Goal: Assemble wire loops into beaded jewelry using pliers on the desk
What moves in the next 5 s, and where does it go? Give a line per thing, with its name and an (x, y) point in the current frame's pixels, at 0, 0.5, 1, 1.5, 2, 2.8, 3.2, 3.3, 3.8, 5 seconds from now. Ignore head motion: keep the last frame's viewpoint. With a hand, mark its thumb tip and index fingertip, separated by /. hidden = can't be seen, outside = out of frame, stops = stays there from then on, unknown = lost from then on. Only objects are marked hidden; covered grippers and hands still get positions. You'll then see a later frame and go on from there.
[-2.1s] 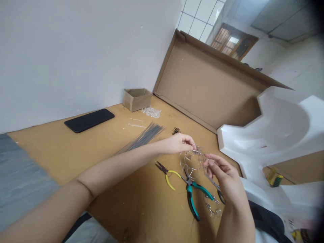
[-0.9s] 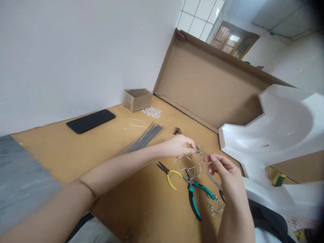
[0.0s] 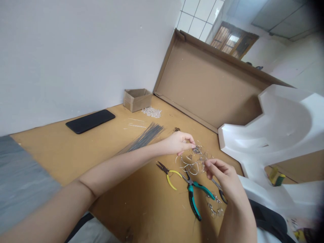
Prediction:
right hand: (206, 162)/(205, 167) (207, 163)/(206, 168) (207, 162)/(206, 170) (205, 169)/(205, 167) (207, 167)/(206, 166) (206, 163)/(207, 168) (203, 167)/(205, 170) (203, 168)/(205, 170) (203, 164)/(205, 169) (204, 161)/(206, 162)

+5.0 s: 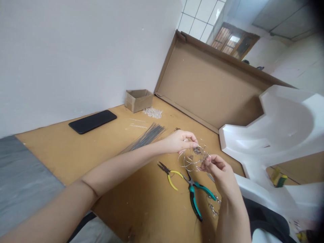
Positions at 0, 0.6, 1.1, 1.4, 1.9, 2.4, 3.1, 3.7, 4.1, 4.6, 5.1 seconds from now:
silver wire loop jewelry piece: (193, 159) (193, 158) (193, 160) (195, 161) (195, 161) (195, 164) (195, 166) (190, 173) (195, 175) (195, 173) (193, 169)
left hand: (199, 145)/(196, 147) (200, 144)/(196, 145) (199, 146)/(196, 148) (199, 143)/(196, 150) (199, 144)/(195, 150) (199, 145)/(196, 151) (197, 147)/(197, 154) (199, 153)/(198, 160) (201, 153)/(200, 154) (199, 157)/(199, 153) (200, 151)/(197, 151)
right hand: (205, 161)/(207, 163) (207, 160)/(209, 161) (206, 160)/(209, 162) (207, 160)/(210, 164) (207, 160)/(209, 164) (219, 159)/(214, 158) (226, 166)/(226, 162) (203, 167)/(202, 160) (208, 164)/(208, 160) (210, 163)/(210, 159) (211, 162)/(211, 157)

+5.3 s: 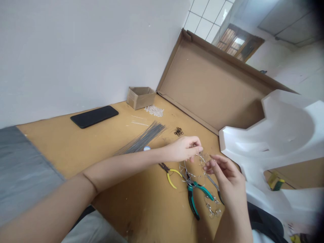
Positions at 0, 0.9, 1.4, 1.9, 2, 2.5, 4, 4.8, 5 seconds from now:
silver wire loop jewelry piece: (193, 167) (195, 162) (194, 164) (200, 167) (201, 167) (202, 165) (195, 169) stops
left hand: (204, 150)/(201, 152) (201, 144)/(194, 147) (205, 144)/(197, 150) (205, 145)/(197, 150) (206, 152)/(198, 152) (205, 149)/(197, 153) (205, 152)/(195, 157) (199, 163)/(197, 163) (199, 161)/(197, 161)
right hand: (212, 162)/(211, 157) (216, 162)/(211, 156) (209, 163)/(206, 157) (214, 163)/(212, 158) (215, 162)/(213, 157) (214, 162)/(212, 158) (207, 164)/(202, 163) (208, 164)/(204, 167) (209, 164)/(205, 163)

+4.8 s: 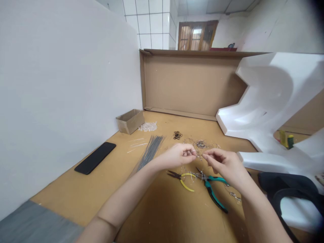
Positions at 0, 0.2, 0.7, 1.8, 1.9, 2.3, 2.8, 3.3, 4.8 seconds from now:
left hand: (196, 158)/(196, 159) (195, 156)/(194, 157) (195, 153)/(194, 154) (196, 152)/(194, 152) (196, 152)/(194, 153) (196, 151)/(194, 152) (196, 151)/(194, 152) (196, 152)/(194, 153) (199, 154)/(197, 157)
right hand: (204, 156)/(203, 159) (205, 155)/(203, 155) (207, 156)/(203, 156) (208, 152)/(205, 152) stops

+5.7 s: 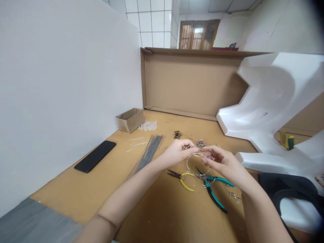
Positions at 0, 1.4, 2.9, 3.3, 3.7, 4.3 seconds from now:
left hand: (200, 150)/(195, 153) (196, 149)/(194, 148) (200, 152)/(195, 144) (203, 157)/(201, 150) (202, 156)/(202, 155) (203, 156)/(202, 156)
right hand: (203, 159)/(200, 151) (198, 153)/(194, 154) (201, 154)/(203, 153) (208, 150)/(208, 152) (211, 148)/(209, 149) (211, 149)/(209, 150)

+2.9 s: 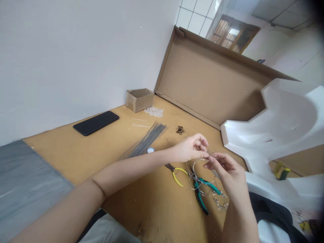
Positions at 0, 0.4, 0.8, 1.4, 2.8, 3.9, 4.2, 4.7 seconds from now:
silver wire loop jewelry piece: (201, 173) (206, 173) (207, 171) (206, 171) (205, 164) (201, 162) (200, 160) (192, 155)
teal-handled pliers: (198, 184) (198, 184) (198, 184) (198, 184) (198, 184) (198, 184) (202, 181) (218, 160)
left hand: (210, 156)/(206, 146) (210, 161)/(209, 154) (209, 160)/(209, 159) (211, 160)/(208, 160) (210, 159)/(208, 159) (201, 154)/(200, 154) (200, 152)/(199, 151) (197, 146)/(195, 146)
right hand: (210, 158)/(211, 157) (218, 157)/(215, 158) (222, 156)/(218, 156) (222, 157)/(218, 157) (222, 156)/(219, 158) (204, 202)/(204, 180) (208, 192)/(206, 178) (214, 165)/(215, 156)

